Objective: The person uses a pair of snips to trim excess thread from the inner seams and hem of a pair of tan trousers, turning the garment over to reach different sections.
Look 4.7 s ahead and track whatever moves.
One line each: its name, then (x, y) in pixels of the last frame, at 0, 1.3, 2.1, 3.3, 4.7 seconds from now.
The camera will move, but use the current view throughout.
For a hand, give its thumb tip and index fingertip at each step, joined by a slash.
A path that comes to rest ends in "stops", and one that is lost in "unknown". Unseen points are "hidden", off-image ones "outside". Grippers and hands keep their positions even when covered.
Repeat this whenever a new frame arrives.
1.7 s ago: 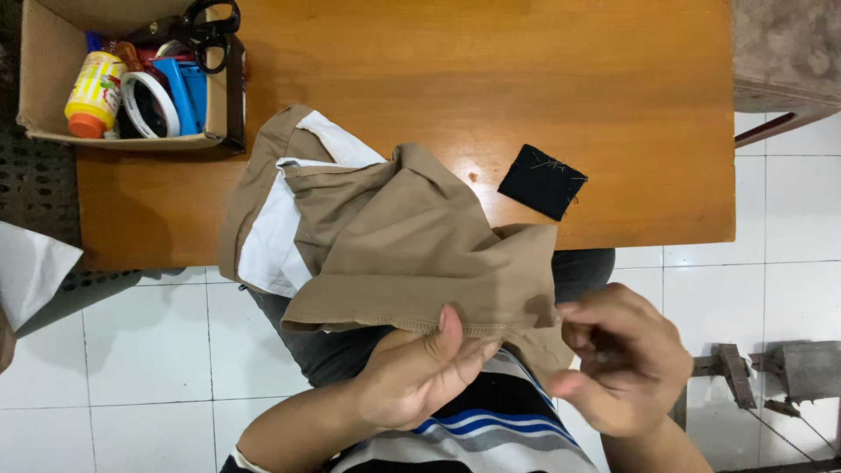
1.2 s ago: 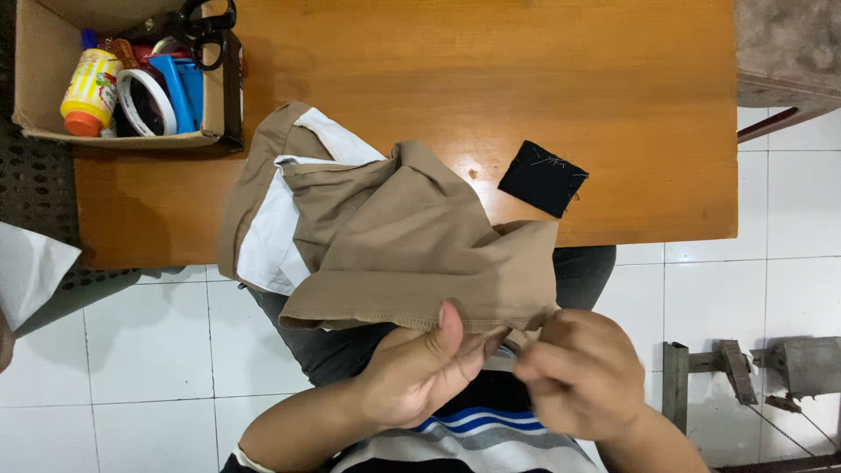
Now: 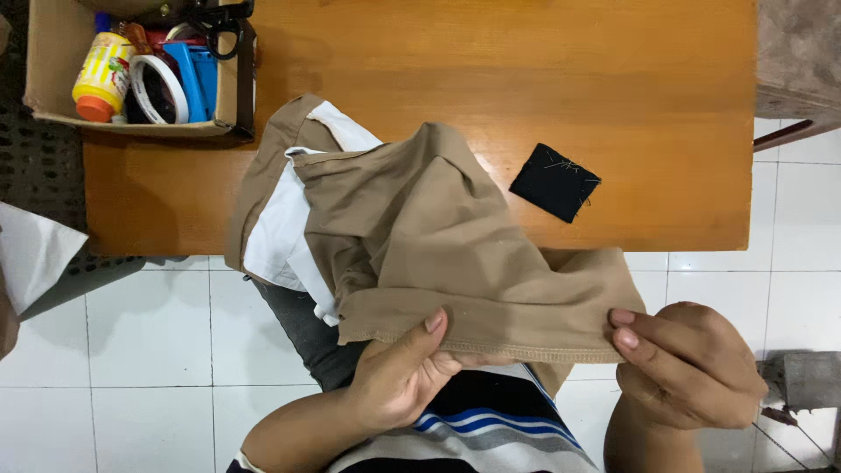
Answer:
tan trousers: (420, 243) (382, 225) stops
left hand: (439, 314)/(470, 282) (453, 292)/(498, 286) (482, 339)/(458, 288) (491, 358)/(490, 352) (495, 351)/(486, 345)
right hand: (626, 326)/(623, 333) (497, 314)/(502, 296) (515, 325)/(506, 331) (526, 378)/(501, 319) (506, 361)/(497, 328)

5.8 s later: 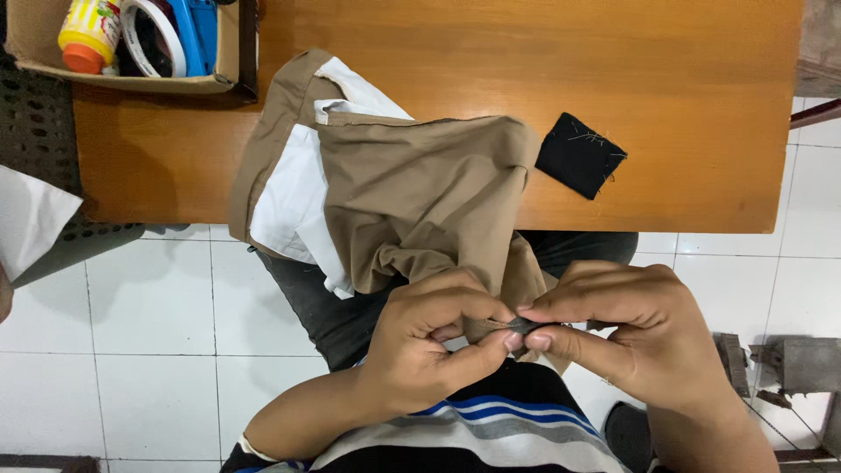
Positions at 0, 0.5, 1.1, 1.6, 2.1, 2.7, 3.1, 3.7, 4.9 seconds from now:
tan trousers: (401, 197) (395, 198) (410, 203) (414, 214) (408, 211) (392, 206) (387, 203) (393, 200) (388, 204)
thread snips: (539, 326) (570, 297) (645, 250) (671, 191) (653, 229) (545, 316) (518, 309) (514, 300) (484, 307)
left hand: (519, 335)/(509, 324) (516, 330)/(508, 314) (449, 264)/(448, 261) (442, 285)/(454, 298) (447, 290)/(451, 295) (473, 315)/(475, 314) (467, 311)/(470, 309) (465, 306)/(468, 303) (475, 312)/(474, 313)
right hand: (528, 342)/(522, 309) (536, 362)/(542, 282) (616, 253)/(615, 253) (644, 193)/(642, 195) (628, 237)/(631, 232) (534, 328)/(514, 274) (516, 322)/(499, 285) (521, 307)/(501, 280) (487, 308)/(479, 303)

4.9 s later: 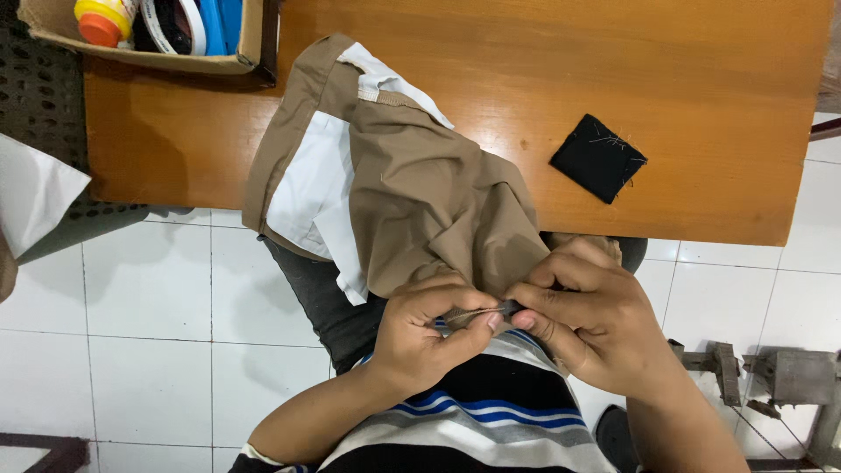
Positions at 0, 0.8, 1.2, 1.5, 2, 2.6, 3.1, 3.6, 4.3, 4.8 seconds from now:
tan trousers: (415, 200) (412, 198) (412, 198) (411, 199) (412, 205) (451, 229) (463, 226) (466, 204) (473, 217) (472, 239)
thread snips: (513, 310) (505, 308) (503, 307) (501, 304) (583, 266) (734, 233) (692, 197) (675, 191) (738, 189) (695, 208)
left hand: (500, 315)/(499, 315) (499, 314)/(497, 318) (497, 313)/(494, 315) (497, 311)/(493, 314) (476, 291)/(464, 269) (432, 244)/(442, 244) (474, 317)/(477, 288) (468, 279)/(465, 277) (455, 290)/(457, 297) (479, 363)/(472, 353)
right hand: (517, 312)/(506, 306) (511, 313)/(500, 305) (509, 314)/(496, 304) (510, 309)/(498, 301) (553, 255)/(551, 270) (685, 196)/(674, 223) (648, 184)/(645, 223) (638, 176)/(635, 214) (694, 173)/(686, 202) (657, 195)/(656, 222)

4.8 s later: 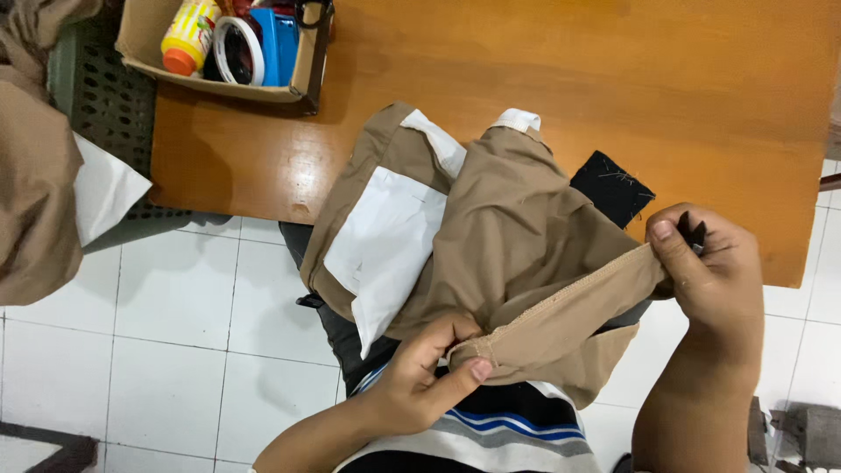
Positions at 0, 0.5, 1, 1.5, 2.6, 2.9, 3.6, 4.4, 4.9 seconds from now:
tan trousers: (484, 252) (483, 242) (481, 230) (480, 224) (486, 231) stops
thread snips: (692, 235) (750, 294) (533, 374) (526, 361) (557, 341) (540, 346) (530, 340) (555, 343) (524, 333)
left hand: (483, 363)/(478, 355) (487, 347)/(481, 344) (495, 343)/(498, 336) (498, 344)/(503, 331) (502, 335)/(496, 324) (512, 335)/(513, 322) (514, 337)/(519, 327) (511, 332)/(514, 324) (508, 331)/(514, 321)
right hand: (658, 222)/(657, 248) (749, 293)/(714, 255) (514, 384)/(519, 358) (512, 367)/(511, 350) (559, 347)/(531, 321) (531, 354)/(550, 328) (532, 345)/(542, 331) (553, 351)/(561, 334) (524, 340)/(539, 330)

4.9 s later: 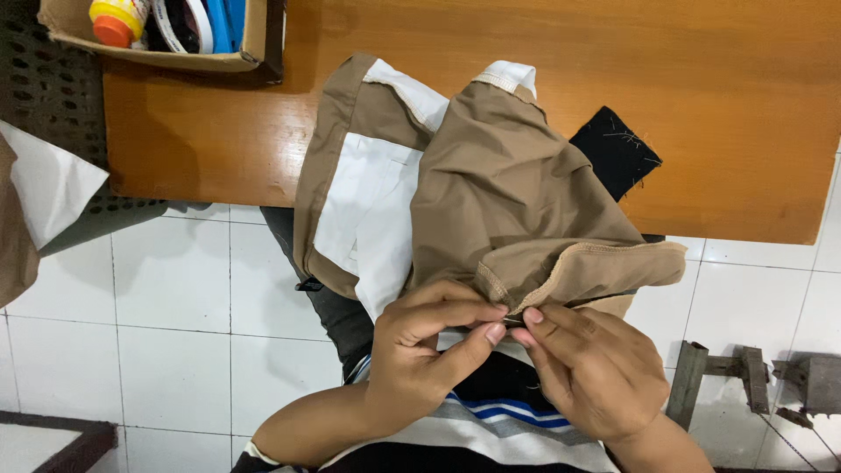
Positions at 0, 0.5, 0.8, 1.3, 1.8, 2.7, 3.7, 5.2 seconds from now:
tan trousers: (473, 208) (474, 209) (472, 211) (470, 212) (467, 213) (464, 222) (465, 286) (479, 103)
thread snips: (518, 322) (546, 332) (548, 339) (527, 325) (511, 323) (530, 294) hidden outside
left hand: (499, 325)/(505, 314) (500, 326)/(506, 316) (503, 328)/(507, 322) (493, 322)/(498, 315) (496, 324)/(499, 317) (393, 227)/(405, 245) (448, 270)/(468, 230) outside
right hand: (518, 330)/(534, 318) (526, 341)/(546, 310) (535, 356)/(544, 322) (514, 323)/(540, 308) (508, 326)/(528, 320) (494, 276)/(499, 282) (620, 274)/(617, 267) outside

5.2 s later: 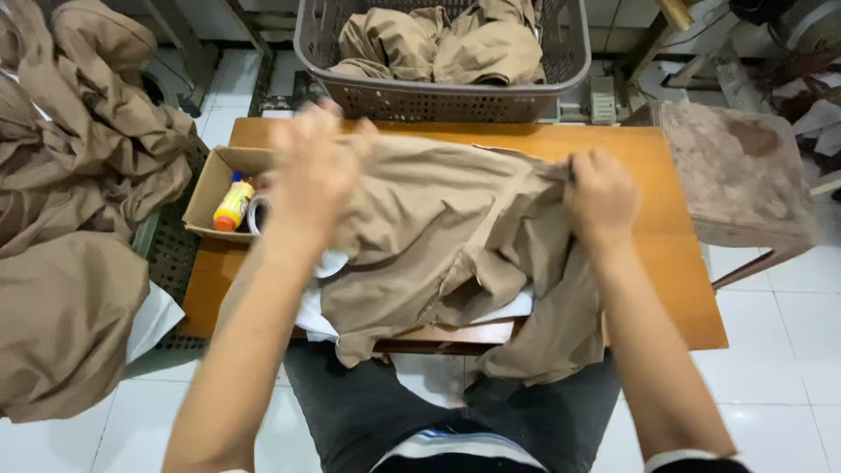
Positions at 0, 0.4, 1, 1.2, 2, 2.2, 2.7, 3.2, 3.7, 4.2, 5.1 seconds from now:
tan trousers: (440, 243) (433, 254) (432, 259) (435, 262) (435, 258) (432, 260) (434, 258) (437, 255) (435, 253) (436, 261) (442, 317)
thread snips: (569, 171) (539, 295) (608, 316) (607, 293) (603, 202) (633, 210) (642, 259) stops
left hand: (343, 158)/(361, 137) (426, 278)/(412, 251) (401, 343)/(413, 305) (400, 344)/(414, 310) (403, 342)/(416, 307) (405, 336)/(410, 306) (387, 325)/(396, 306) (392, 333)/(403, 316) (397, 333)/(407, 319) (460, 318)/(442, 291) (506, 382)/(511, 370)
right hand: (567, 162)/(579, 169) (517, 290)/(537, 262) (583, 297)/(596, 282) (556, 246)/(555, 242) (586, 185)/(595, 176) (610, 200)/(630, 187) (643, 262)/(640, 245) (488, 278)/(485, 267) (472, 287)/(469, 288) (475, 299)/(472, 296) (539, 395)/(530, 393)

